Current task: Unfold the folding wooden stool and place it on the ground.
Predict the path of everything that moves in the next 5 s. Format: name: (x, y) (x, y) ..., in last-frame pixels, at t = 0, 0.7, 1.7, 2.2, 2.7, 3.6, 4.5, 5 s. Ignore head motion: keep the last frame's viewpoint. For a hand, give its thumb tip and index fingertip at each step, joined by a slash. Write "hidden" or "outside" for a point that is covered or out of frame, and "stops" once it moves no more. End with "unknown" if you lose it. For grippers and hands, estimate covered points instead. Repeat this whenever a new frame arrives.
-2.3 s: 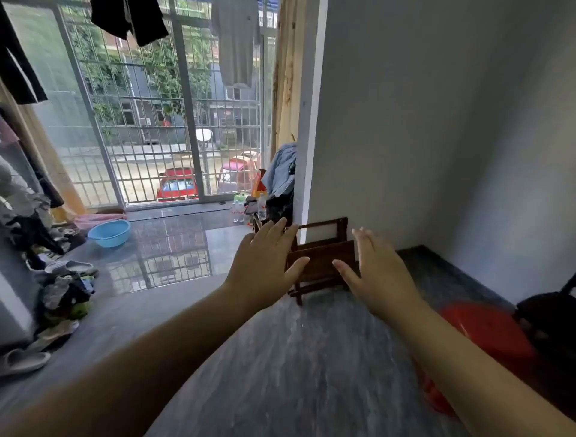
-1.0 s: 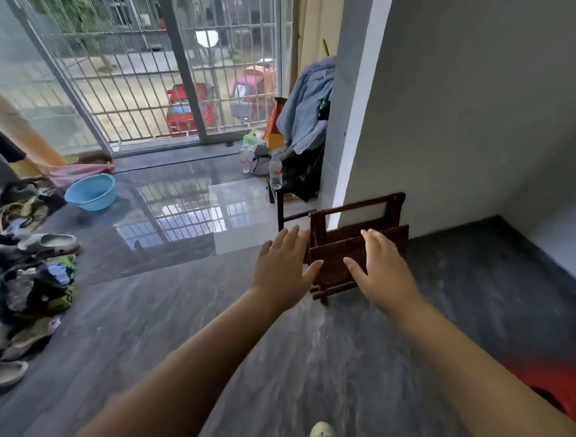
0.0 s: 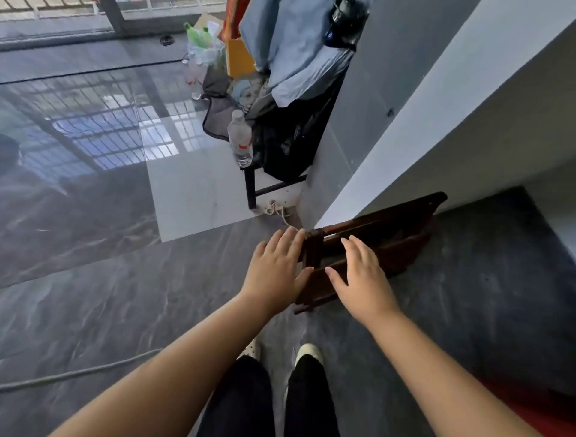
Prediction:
folding wooden stool: (378, 245) (378, 245) (376, 254) (378, 256) (382, 267) (380, 291) (344, 353) (302, 425)
left hand: (314, 262)/(302, 223) (314, 238)/(309, 217) (312, 301)/(313, 283) (318, 308)/(318, 291) (345, 278)/(345, 266) (404, 303)/(418, 301) outside outside
right hand: (326, 266)/(344, 236) (321, 241)/(325, 219) (332, 280)/(338, 266) (342, 267)/(345, 267) (362, 283)/(366, 282) (389, 312)/(390, 314) outside outside

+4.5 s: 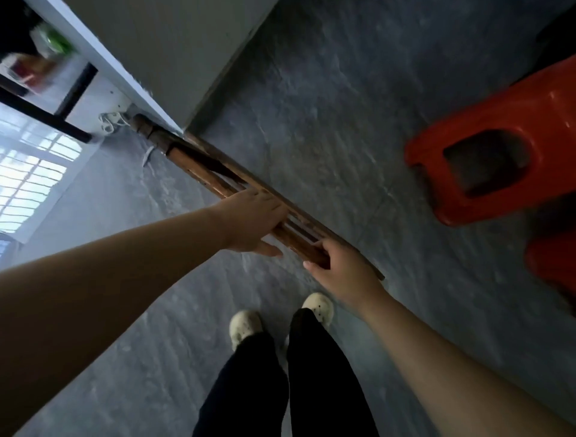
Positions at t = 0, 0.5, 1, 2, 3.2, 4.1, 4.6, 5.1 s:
folding wooden stool: (252, 198) (254, 374) outside outside outside outside outside outside
left hand: (290, 250)/(292, 208) (305, 408)/(287, 357) outside outside outside outside outside outside
right hand: (302, 259)/(306, 252) (306, 410)/(313, 391) outside outside outside outside outside outside

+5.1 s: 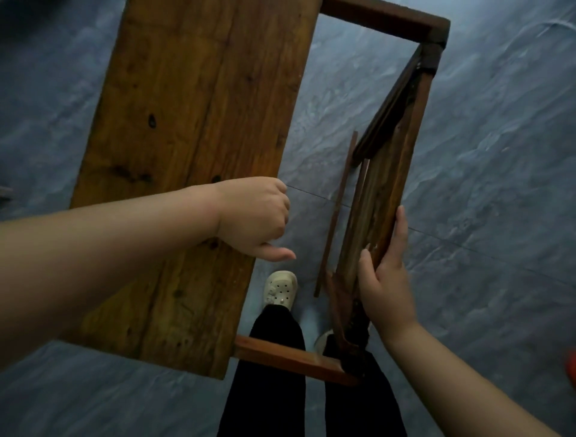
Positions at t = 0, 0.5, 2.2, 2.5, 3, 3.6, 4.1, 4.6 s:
folding wooden stool: (279, 185) (280, 185) (284, 196) (295, 204) (305, 205) (299, 201) (372, 222) (401, 241)
left hand: (297, 250)/(251, 229) (298, 246)/(257, 229) (302, 243)/(260, 236) (318, 263)/(282, 252) (332, 260)/(293, 248) (321, 257)/(281, 244) (328, 270)/(291, 251) (310, 277)/(273, 250)
right hand: (361, 248)/(399, 206) (385, 257)/(368, 239) (370, 259)/(364, 259) (372, 263)/(364, 258) (377, 262)/(374, 260) (394, 270)/(382, 264) (476, 320)/(464, 296) (480, 346)/(488, 329)

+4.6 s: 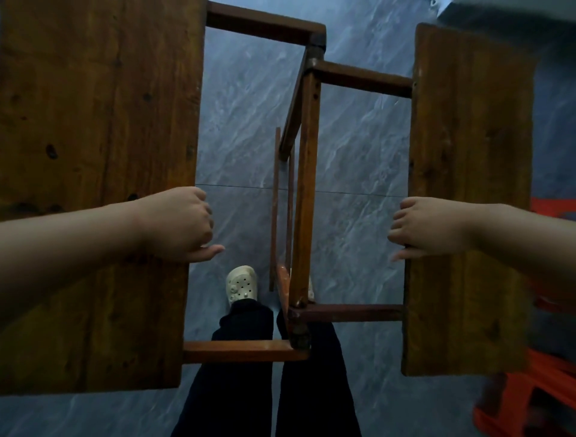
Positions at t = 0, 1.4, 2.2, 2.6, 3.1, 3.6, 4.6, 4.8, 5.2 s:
folding wooden stool: (301, 198) (300, 206) (300, 204) (298, 199) (292, 202) (311, 207) (327, 198) stops
left hand: (227, 252)/(193, 242) (226, 256)/(181, 255) (229, 255)/(186, 256) (239, 250)/(206, 252) (286, 261)/(252, 268) (326, 252)/(292, 260) (326, 239)/(322, 226) (311, 223)/(302, 185) (314, 211)/(300, 179)
right hand: (385, 263)/(393, 249) (380, 254)/(406, 260) (383, 261)/(394, 265) (376, 236)/(405, 246) (320, 247)/(353, 247) (319, 247)/(347, 250) (354, 228)/(347, 216) (360, 223)/(360, 187) (359, 208)/(363, 177)

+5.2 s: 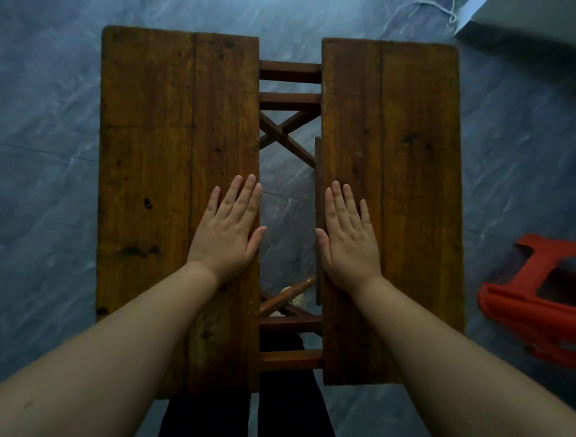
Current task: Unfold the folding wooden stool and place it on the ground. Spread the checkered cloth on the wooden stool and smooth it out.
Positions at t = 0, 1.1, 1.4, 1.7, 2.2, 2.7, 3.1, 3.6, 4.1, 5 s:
folding wooden stool: (288, 212) (289, 210) (292, 211) (294, 209) (276, 205) (277, 204) (282, 202) (273, 204) stops
left hand: (266, 223)/(256, 185) (233, 248)/(182, 222) (230, 246)/(169, 220) (230, 246)/(170, 217) (197, 220)/(149, 171) (193, 223)/(147, 174) (199, 228)/(152, 181) (185, 228)/(154, 184) unknown
right hand: (317, 226)/(328, 192) (350, 220)/(377, 187) (366, 223)/(407, 197) (366, 221)/(408, 197) (335, 251)/(386, 230) (333, 254)/(384, 232) (340, 254)/(389, 230) (327, 254)/(369, 222) unknown

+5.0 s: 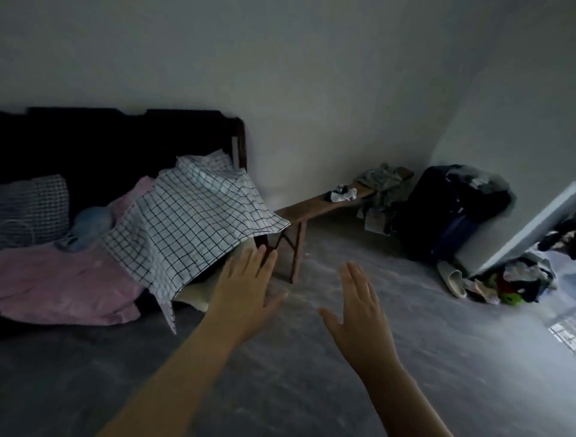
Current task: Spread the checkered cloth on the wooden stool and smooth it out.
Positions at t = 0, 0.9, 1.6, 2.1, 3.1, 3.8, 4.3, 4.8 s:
white checkered cloth: (191, 225) (191, 225) (203, 223) (217, 210) (313, 331) outside outside outside
left hand: (287, 288)/(273, 245) (224, 256)/(218, 241) (214, 258)/(216, 250) (222, 223)/(222, 222) (305, 351)/(318, 334) outside outside outside
right hand: (320, 302)/(344, 258) (257, 230)/(248, 219) (261, 230)/(257, 228) (277, 207)/(277, 207) (426, 318)/(424, 314) outside outside outside

